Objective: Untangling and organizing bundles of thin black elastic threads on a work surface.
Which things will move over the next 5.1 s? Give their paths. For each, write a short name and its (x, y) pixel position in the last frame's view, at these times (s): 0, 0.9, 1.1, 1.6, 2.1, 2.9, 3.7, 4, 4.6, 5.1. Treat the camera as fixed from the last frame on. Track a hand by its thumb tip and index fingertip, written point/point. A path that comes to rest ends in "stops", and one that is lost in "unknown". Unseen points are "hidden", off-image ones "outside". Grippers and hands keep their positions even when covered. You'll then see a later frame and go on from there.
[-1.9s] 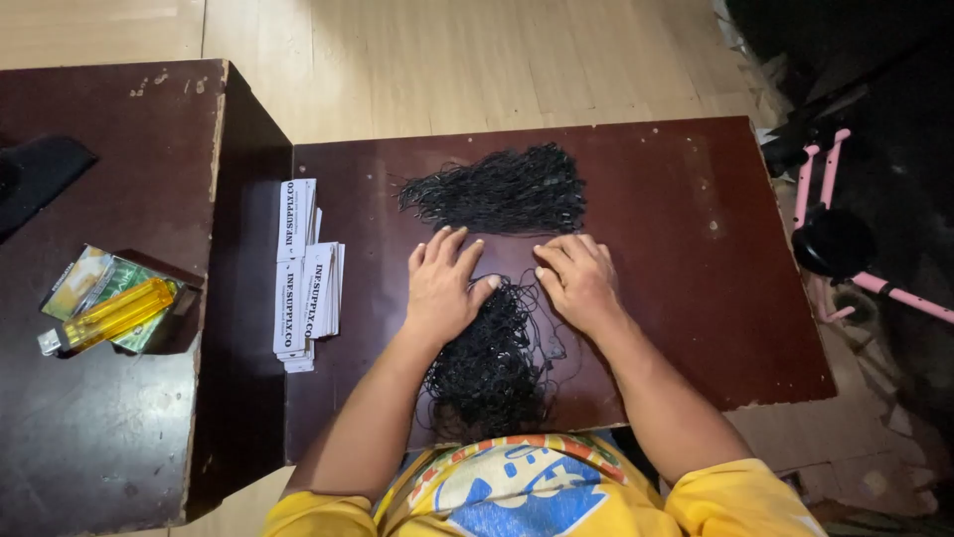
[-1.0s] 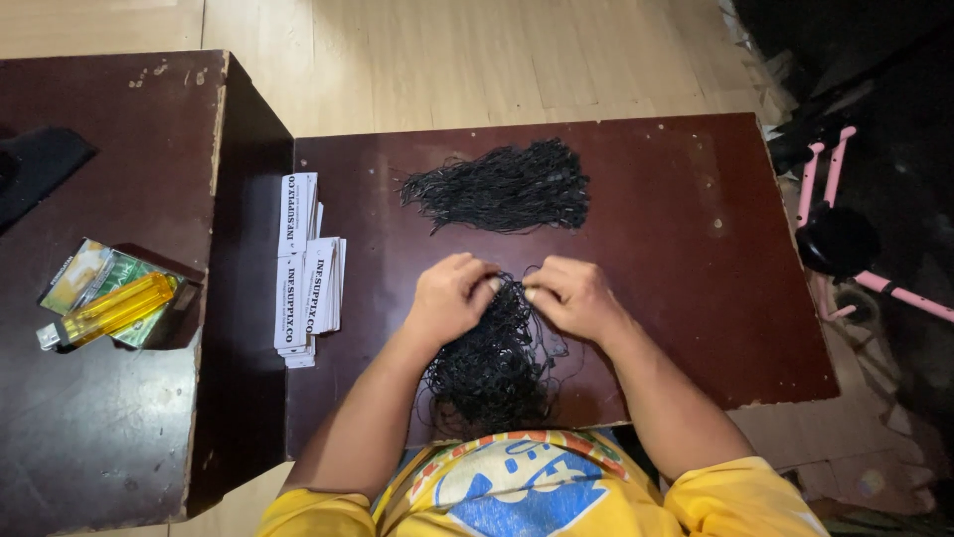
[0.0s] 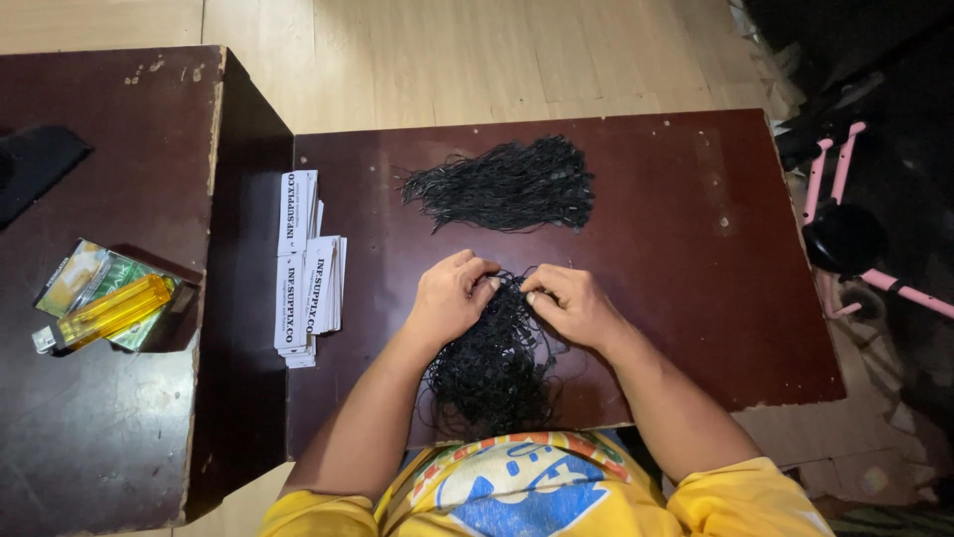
thin black elastic thread: hidden (516, 283) (519, 295) (527, 283) (531, 248) (515, 239) (512, 237) (511, 233) stops
left hand: (494, 283)/(498, 273) (507, 284)/(505, 253) (526, 316)/(525, 249) (520, 304)/(524, 293) (481, 265)/(485, 266) (451, 247)/(442, 248) (448, 256)/(455, 244) (454, 259)/(451, 237) (461, 261)/(447, 229) (461, 261)/(446, 224)
right hand: (530, 294)/(526, 293) (531, 283)/(525, 282) (520, 299)/(519, 300) (542, 269)/(540, 270) (602, 233)/(602, 229) (582, 239)/(582, 235) (590, 247)/(578, 244) (587, 247)/(576, 240) (549, 252)/(556, 227) (548, 253)/(557, 234)

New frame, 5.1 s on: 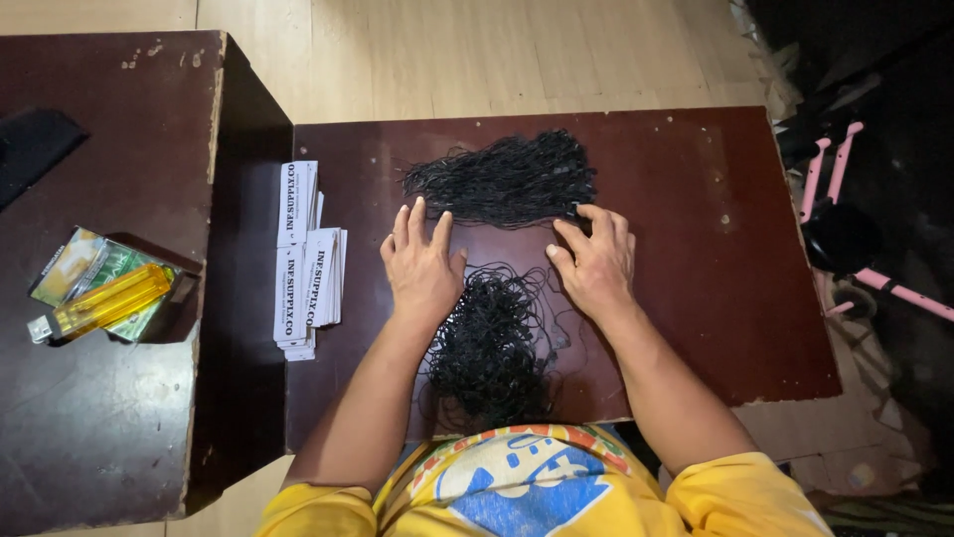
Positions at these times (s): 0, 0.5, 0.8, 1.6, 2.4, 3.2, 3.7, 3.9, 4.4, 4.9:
left hand: (462, 255)/(447, 218) (462, 255)/(450, 220) (463, 256)/(449, 221) (463, 257)/(451, 215) (496, 273)/(491, 242) (503, 301)/(493, 285) (498, 291)/(490, 287) stops
right hand: (550, 248)/(558, 229) (554, 247)/(565, 225) (564, 243)/(571, 223) (564, 246)/(572, 223) (550, 252)/(552, 233) (507, 311)/(513, 304) (508, 300)/(517, 298) (514, 295)/(520, 296) (510, 306)/(521, 305) (516, 292)/(526, 297)

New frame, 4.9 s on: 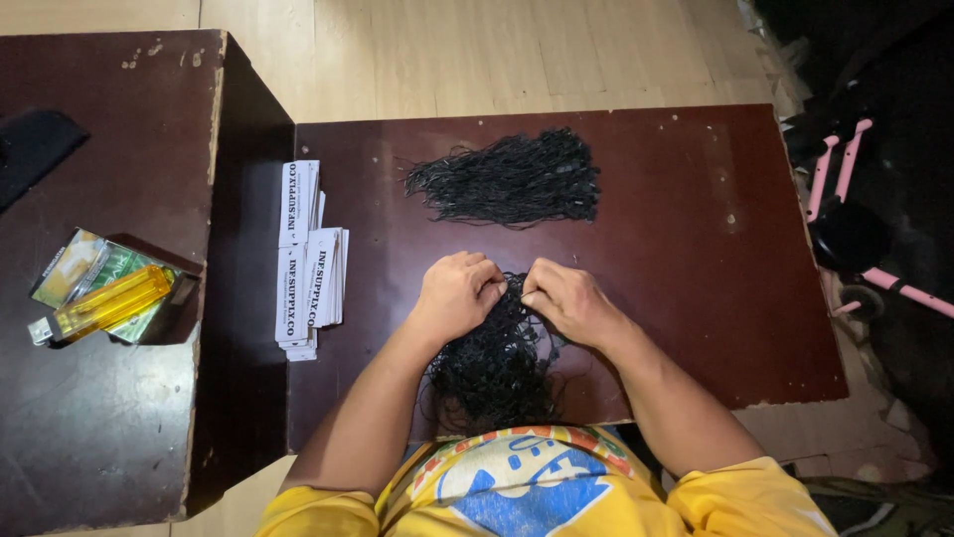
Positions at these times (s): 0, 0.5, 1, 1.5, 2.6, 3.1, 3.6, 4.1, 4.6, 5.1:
left hand: (501, 289)/(495, 286) (502, 289)/(495, 288) (500, 288)/(494, 286) (501, 288)/(496, 286) (500, 292)/(495, 288) (502, 291)/(494, 288) (499, 283)/(495, 281) (535, 320)/(535, 257) (511, 282)/(512, 289) (502, 278)/(503, 282)
right hand: (521, 293)/(531, 298) (528, 290)/(520, 291) (532, 286)/(520, 290) (528, 286)/(524, 290) (529, 286)/(525, 288) (530, 286)/(525, 288) (531, 284)/(520, 284) (529, 289)/(527, 291) (556, 256)/(555, 255) (565, 251)/(556, 249)

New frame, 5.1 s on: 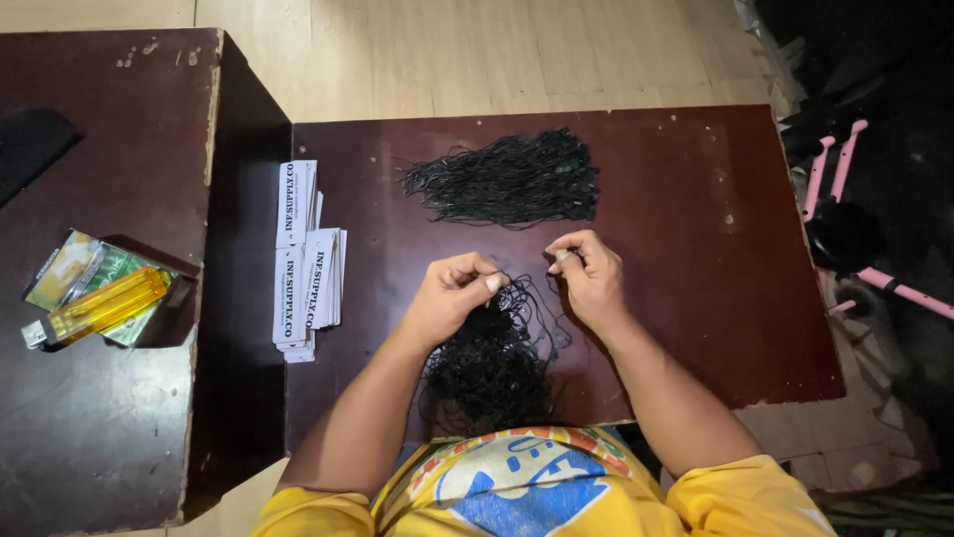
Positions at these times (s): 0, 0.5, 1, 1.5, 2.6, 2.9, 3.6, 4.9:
thin black elastic thread: (519, 272) (522, 266) (532, 289) (533, 280) (533, 261) (533, 242) (535, 295) (504, 258)
left hand: (501, 279)/(502, 283) (504, 267)/(499, 271) (528, 311)/(537, 284) (513, 290)/(516, 295) (505, 275)/(514, 289) (482, 253)/(497, 263) (529, 310)/(539, 300) (495, 272)/(481, 280)
right hand: (564, 251)/(555, 249) (551, 259)/(540, 246) (542, 276)/(533, 269) (554, 262)/(545, 254) (571, 249)/(567, 246) (594, 234)/(590, 231) (553, 281)/(542, 281) (519, 290)/(518, 255)

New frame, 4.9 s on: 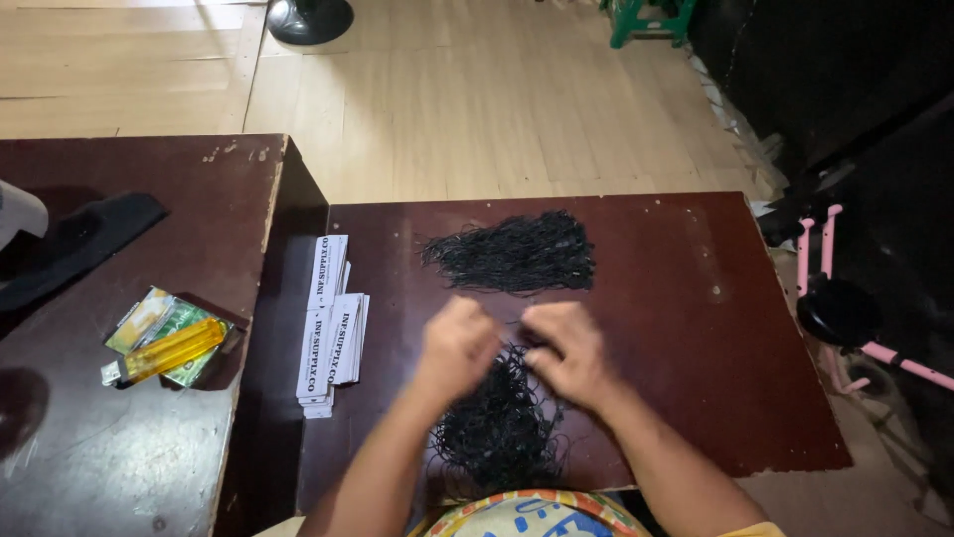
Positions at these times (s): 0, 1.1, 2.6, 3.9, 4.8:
thin black elastic thread: (510, 322) (514, 299) stops
left hand: (502, 336)/(489, 343) (449, 300)/(437, 307) (497, 344)/(492, 336) (516, 385)/(511, 362) (513, 358)/(518, 343)
right hand: (524, 352)/(522, 320) (580, 306)/(581, 302) (513, 380)/(515, 372) (536, 345)/(532, 344) (521, 362)/(523, 353)

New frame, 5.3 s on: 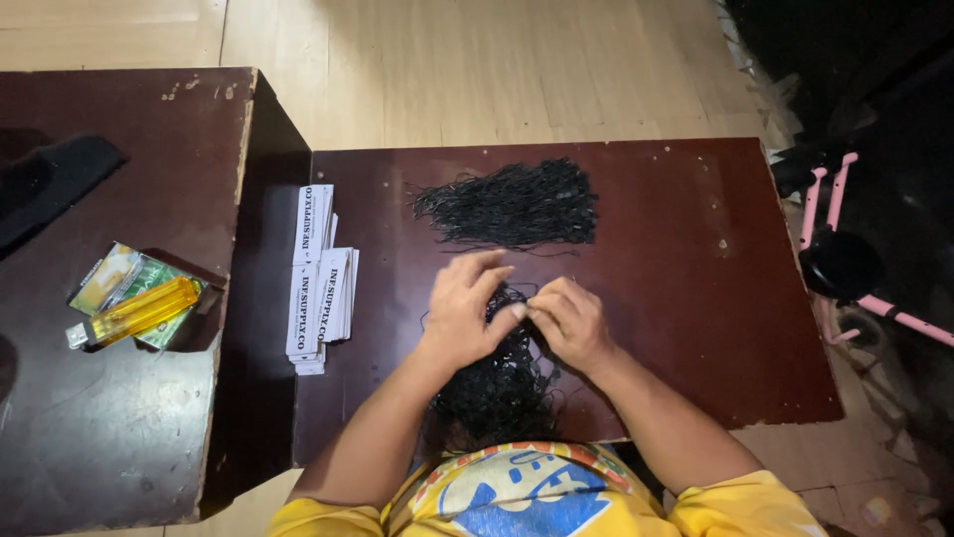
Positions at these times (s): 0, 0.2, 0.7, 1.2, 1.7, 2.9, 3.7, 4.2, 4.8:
thin black elastic thread: (523, 303) (537, 302) (539, 268) (524, 260) (510, 263) (514, 257) stops
left hand: (523, 308)/(512, 275) (535, 332)/(540, 315) (473, 270)/(480, 272) (456, 260)/(455, 263) (449, 263)/(436, 266) (495, 288)/(489, 284) (484, 279)/(488, 269) (487, 302)/(494, 293) (487, 301)/(494, 291)
right hand: (529, 305)/(530, 307) (543, 292)/(546, 296) (613, 248)/(613, 251) (593, 249)/(594, 252) (568, 265)/(574, 267) (558, 281)/(545, 280) (560, 274)/(550, 264) (512, 311)/(514, 309) (510, 313)/(523, 316)

